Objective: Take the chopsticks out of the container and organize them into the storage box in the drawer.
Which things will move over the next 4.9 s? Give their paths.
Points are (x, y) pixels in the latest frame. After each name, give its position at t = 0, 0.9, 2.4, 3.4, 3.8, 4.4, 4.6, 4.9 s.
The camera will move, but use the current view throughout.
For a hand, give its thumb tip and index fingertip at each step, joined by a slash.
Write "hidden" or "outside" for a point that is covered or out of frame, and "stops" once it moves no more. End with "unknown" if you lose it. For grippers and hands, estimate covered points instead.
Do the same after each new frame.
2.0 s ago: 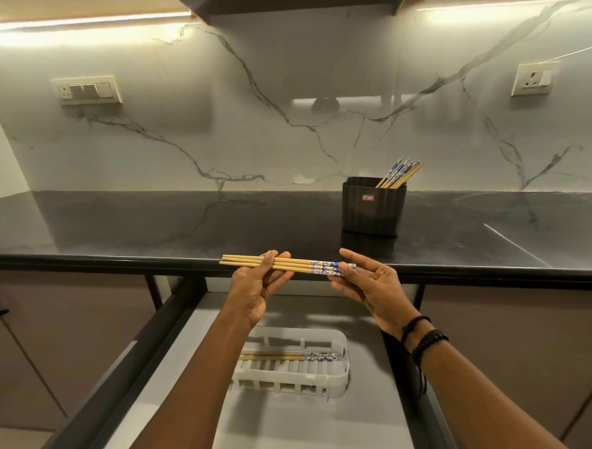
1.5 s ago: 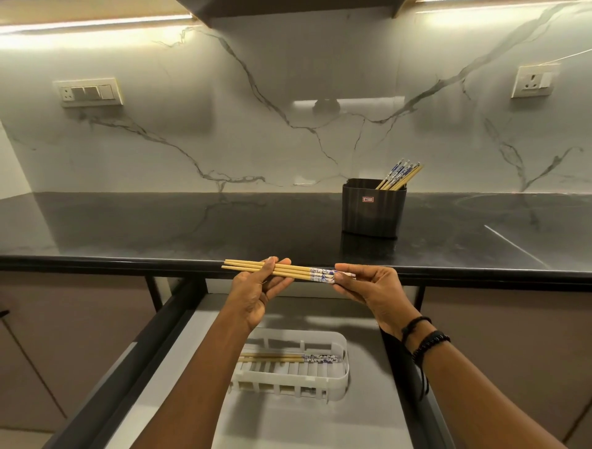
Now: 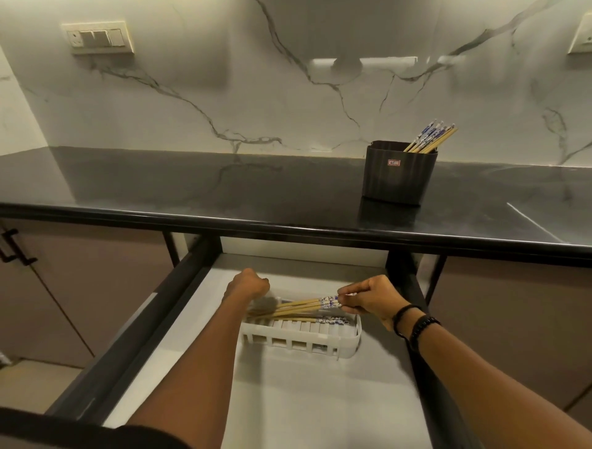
left hand: (265, 281)/(252, 281) (260, 280)/(251, 282) (333, 235)/(323, 223) stops
right hand: (341, 301)/(340, 299) (337, 303)/(335, 298) (431, 147)/(444, 143) (433, 120)/(439, 122) (441, 113)/(448, 113) (453, 105)/(461, 106) (448, 115)/(457, 116) (443, 117)/(454, 118)

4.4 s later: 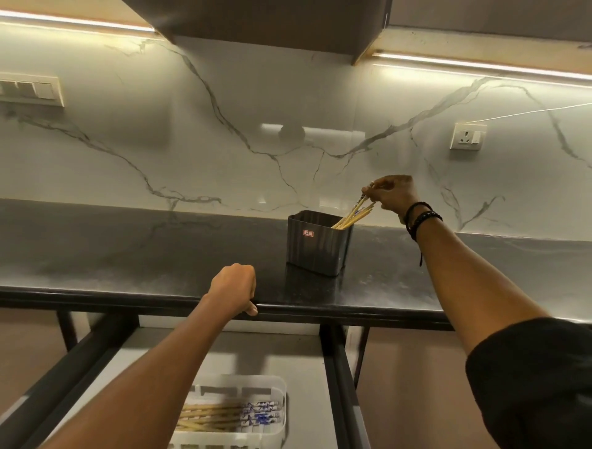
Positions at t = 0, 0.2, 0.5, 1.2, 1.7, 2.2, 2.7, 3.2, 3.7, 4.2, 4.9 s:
bunch of wooden chopsticks with blue-white ends: hidden hidden hidden hidden (340, 223) (349, 214) (355, 198) (303, 210) (276, 240) (263, 268) (264, 332)
left hand: (261, 309)/(248, 298) (259, 308)/(249, 297) (259, 310)/(249, 299) (259, 308)/(249, 302) (258, 308)/(247, 302) (258, 307)/(248, 301) (264, 314)/(251, 297) (294, 230)/(292, 239) (276, 231)/(277, 231) (261, 257)/(266, 256) (267, 325)/(274, 326)
right hand: (362, 190)/(369, 190) (359, 197)/(368, 198) (356, 198)/(365, 199) (344, 209)/(349, 201) (351, 220)/(345, 216) (367, 198)/(359, 194) (388, 182)/(391, 174) (353, 215)/(357, 208) (344, 230)/(342, 233) (345, 217)/(352, 219) (255, 291)/(252, 281)

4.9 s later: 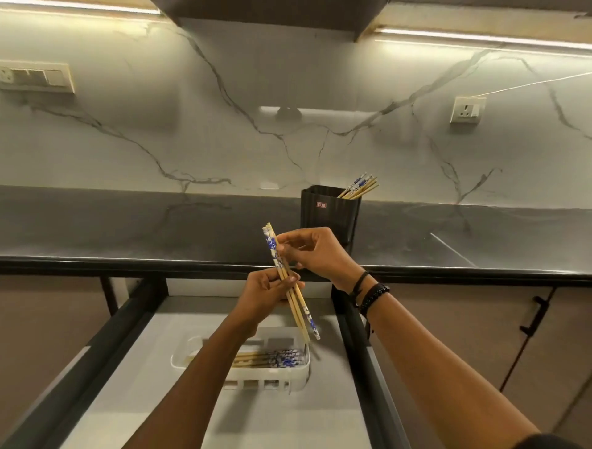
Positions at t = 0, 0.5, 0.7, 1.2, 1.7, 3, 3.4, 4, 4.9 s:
bunch of wooden chopsticks with blue-white ends: (290, 282) (251, 270) (259, 272) (261, 271) (293, 327) (260, 270) (259, 269) (259, 269) (251, 271)
left hand: (293, 278)/(298, 279) (261, 265)/(264, 266) (261, 262)/(267, 262) (264, 262)/(271, 264) (301, 309)/(309, 318) (261, 264)/(271, 262) (258, 262)/(267, 264) (256, 264)/(263, 261) (255, 264)/(261, 262)
right hand: (282, 247)/(279, 241) (327, 240)/(325, 238) (309, 263)/(306, 257) (298, 279)/(297, 271) (296, 278)/(288, 273) (320, 247)/(293, 254) (318, 249)/(291, 254) (311, 257)/(292, 255) (308, 264)/(300, 256)

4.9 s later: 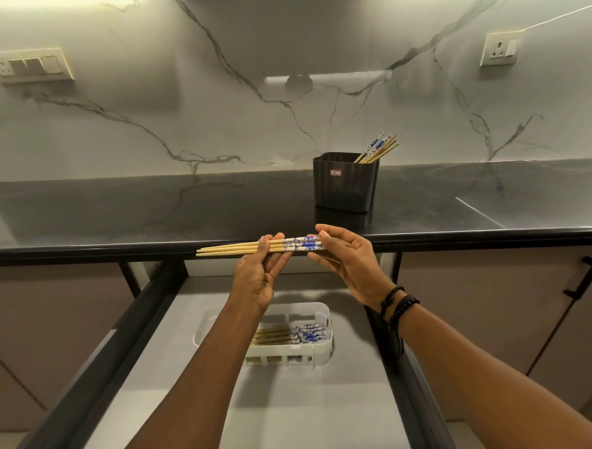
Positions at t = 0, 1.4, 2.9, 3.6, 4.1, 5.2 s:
bunch of wooden chopsticks with blue-white ends: (264, 247) (265, 246) (272, 247) (276, 294) (269, 325) (268, 338)
left hand: (268, 240)/(275, 238) (263, 239)/(265, 236) (235, 239)/(238, 240) (208, 273)/(207, 279) (218, 314)/(212, 318) (221, 311)/(212, 320)
right hand: (324, 236)/(315, 228) (320, 241)/(313, 233) (324, 251)/(317, 240) (321, 280)/(316, 277) (307, 316)/(307, 313) (307, 325)/(302, 316)

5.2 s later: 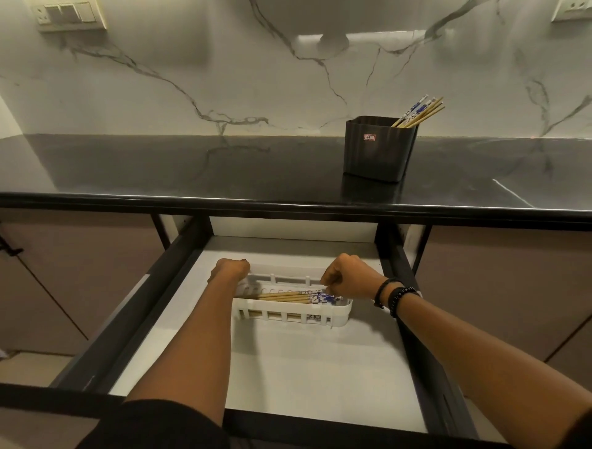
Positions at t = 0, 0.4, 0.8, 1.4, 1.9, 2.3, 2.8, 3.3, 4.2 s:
left hand: (245, 268)/(236, 275) (245, 264)/(233, 274) (254, 229)/(243, 236) (311, 201)/(300, 202) stops
right hand: (327, 288)/(322, 280) (328, 289)/(322, 280) (323, 264)/(320, 255) (401, 131)/(412, 127) (408, 110)/(413, 112) (398, 100)/(403, 100) (408, 107)/(416, 108) (403, 107)/(407, 97) (420, 84)/(424, 74)

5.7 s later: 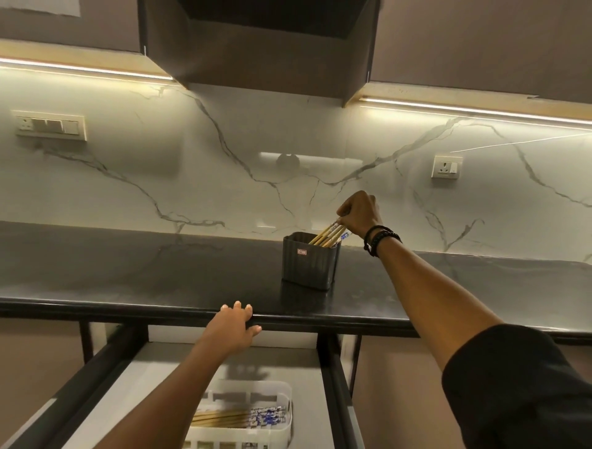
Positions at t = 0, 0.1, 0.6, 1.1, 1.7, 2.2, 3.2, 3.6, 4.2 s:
bunch of wooden chopsticks with blue-white ends: (327, 233) (328, 235) (324, 230) (312, 207) (258, 290) (266, 312) (251, 336) (252, 339) (269, 333)
left hand: (259, 325)/(249, 302) (260, 326)/(250, 303) (260, 328)/(249, 303) (273, 290)/(274, 295) (243, 291)/(251, 296) (231, 292)/(238, 293) (273, 333)/(268, 331) (272, 338)/(269, 341) (275, 338)/(272, 347)
right hand: (341, 219)/(340, 214) (343, 221)/(342, 216) (343, 214)/(343, 208) (340, 205)/(347, 199) (299, 303)/(301, 296) (301, 319)/(304, 312) (292, 325)/(294, 311) (291, 324)/(290, 313) (289, 324)/(299, 294)

